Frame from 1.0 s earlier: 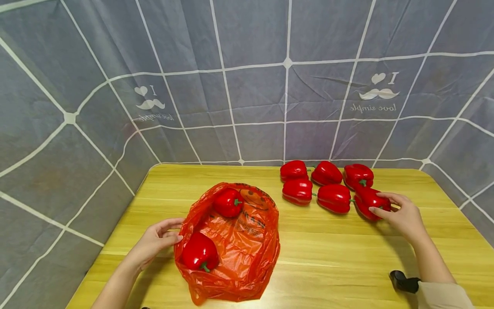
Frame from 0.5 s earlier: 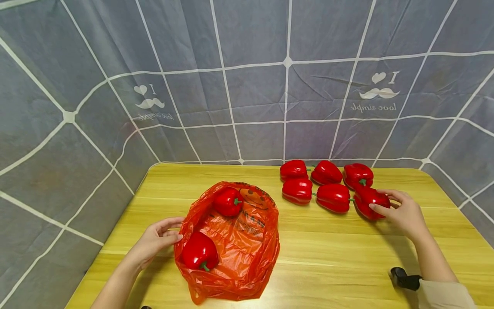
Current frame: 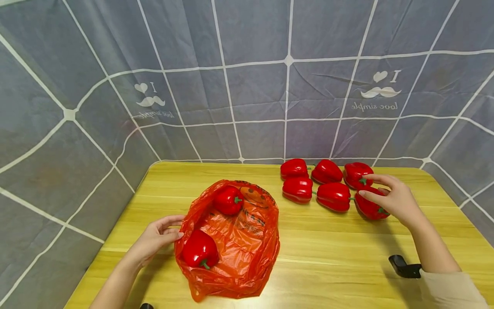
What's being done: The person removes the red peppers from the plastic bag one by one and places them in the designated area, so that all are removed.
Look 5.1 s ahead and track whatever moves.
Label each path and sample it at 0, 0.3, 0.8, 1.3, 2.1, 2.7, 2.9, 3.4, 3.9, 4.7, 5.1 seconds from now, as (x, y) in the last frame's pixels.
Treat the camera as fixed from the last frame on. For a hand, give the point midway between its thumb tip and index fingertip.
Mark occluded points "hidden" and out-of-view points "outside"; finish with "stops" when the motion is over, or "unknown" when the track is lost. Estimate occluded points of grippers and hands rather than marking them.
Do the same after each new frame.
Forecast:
right hand: (361, 185) (335, 179) (291, 182) (264, 185) (223, 195) (201, 227) (199, 233) (199, 245) (199, 250) (204, 252) (207, 246)

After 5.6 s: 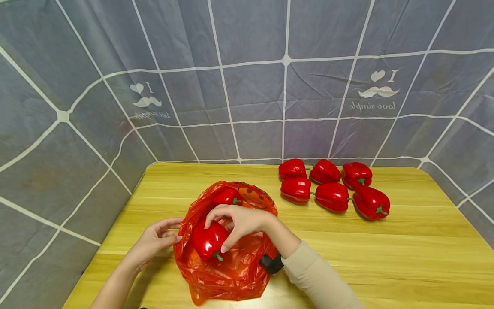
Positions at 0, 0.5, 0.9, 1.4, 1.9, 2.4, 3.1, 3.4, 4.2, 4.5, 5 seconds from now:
red bell pepper: (211, 239) (220, 233) (236, 227) (245, 224) (259, 221) (276, 218) (299, 218) stops
right hand: (210, 240) (221, 234) (237, 229) (247, 227) (261, 225) (279, 223) (303, 222) (307, 222) (304, 222) (302, 221) (304, 218)

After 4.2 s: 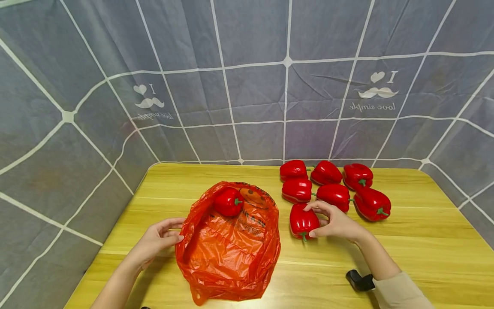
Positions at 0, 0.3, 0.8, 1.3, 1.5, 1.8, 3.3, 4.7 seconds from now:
right hand: (305, 223) (303, 221) (305, 218) (307, 206) (299, 202) (283, 199) (227, 193) (225, 201)

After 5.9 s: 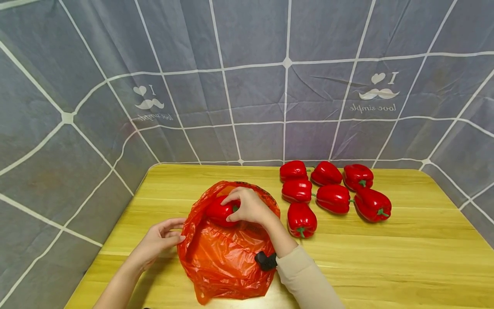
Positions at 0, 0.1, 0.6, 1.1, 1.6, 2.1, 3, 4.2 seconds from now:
red bell pepper: (221, 209) (221, 210) (222, 212) (223, 209) (227, 207) (238, 206) (269, 204) (311, 209)
right hand: (222, 213) (223, 213) (224, 215) (224, 214) (231, 213) (244, 213) (276, 212) (322, 214)

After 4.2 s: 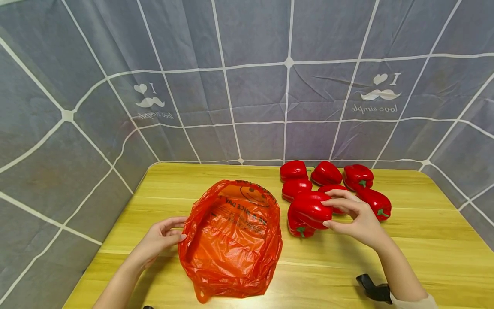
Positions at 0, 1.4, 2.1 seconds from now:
red bell pepper: (312, 209) (341, 222) (338, 224)
right hand: (323, 214) (353, 224) (346, 226)

